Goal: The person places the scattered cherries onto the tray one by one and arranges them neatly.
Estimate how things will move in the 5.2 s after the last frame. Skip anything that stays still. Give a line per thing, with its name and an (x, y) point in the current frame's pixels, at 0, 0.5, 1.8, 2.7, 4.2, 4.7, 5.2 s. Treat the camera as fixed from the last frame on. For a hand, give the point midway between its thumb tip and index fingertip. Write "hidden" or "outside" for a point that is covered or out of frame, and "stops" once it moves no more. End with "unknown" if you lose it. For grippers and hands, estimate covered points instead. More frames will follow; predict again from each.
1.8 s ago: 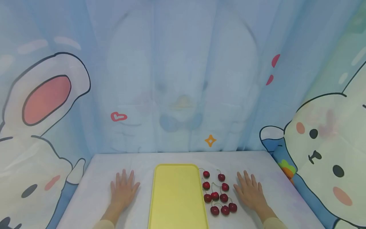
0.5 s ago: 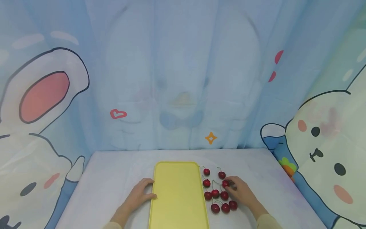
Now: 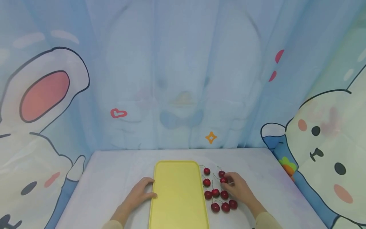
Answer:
red cherry: (224, 181) (195, 171) (166, 171) stops
red cherry: (222, 174) (222, 174) (222, 174) hidden (216, 166) (192, 165) (183, 171)
right hand: (231, 177) (204, 168) (176, 169) (218, 164) (223, 162) (200, 161) (190, 166)

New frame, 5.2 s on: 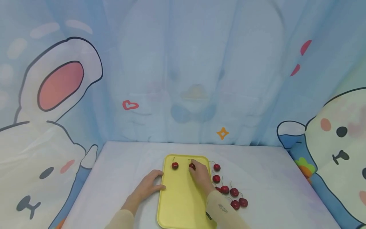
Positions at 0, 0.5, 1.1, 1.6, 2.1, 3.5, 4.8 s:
red cherry: (243, 202) (243, 202) (243, 202) (243, 202) hidden (243, 202) (234, 177)
right hand: (200, 162) (197, 161) (200, 160) (212, 169) (232, 183) (249, 199) (241, 173)

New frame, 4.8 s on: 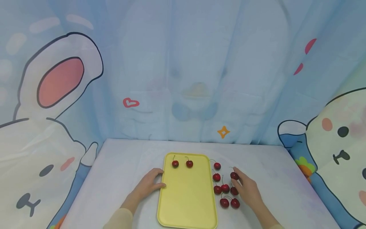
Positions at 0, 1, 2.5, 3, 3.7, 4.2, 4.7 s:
red cherry: (234, 176) (207, 162) (200, 163) stops
right hand: (241, 172) (215, 158) (209, 160) (209, 160) (215, 166) (231, 177) (242, 189)

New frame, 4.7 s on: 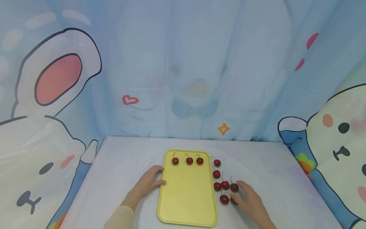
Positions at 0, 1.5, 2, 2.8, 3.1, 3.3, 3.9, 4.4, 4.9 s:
red cherry: (234, 187) (235, 186) (230, 180) (190, 170) (181, 171) (177, 175) (173, 174) stops
right hand: (242, 185) (241, 182) (237, 176) (198, 166) (189, 169) (185, 172) (182, 172) (182, 170) (192, 169)

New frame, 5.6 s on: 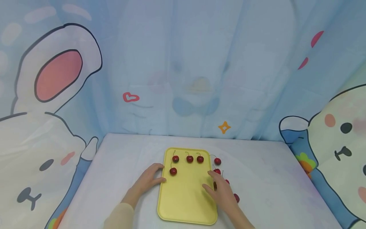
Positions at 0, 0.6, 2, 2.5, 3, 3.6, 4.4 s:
red cherry: (236, 198) (236, 198) (235, 198) (233, 190) (212, 177) (195, 172) (188, 170)
right hand: (215, 176) (234, 186) (241, 196) (240, 188) (220, 174) (203, 170) (197, 168)

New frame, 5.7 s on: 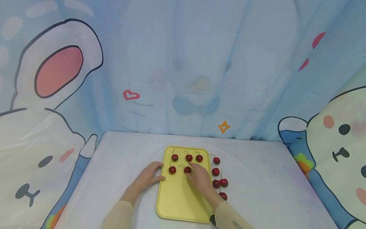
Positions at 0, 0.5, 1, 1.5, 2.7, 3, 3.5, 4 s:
right hand: (198, 167) (209, 169) (223, 179) (234, 184) (231, 195) (231, 195) stops

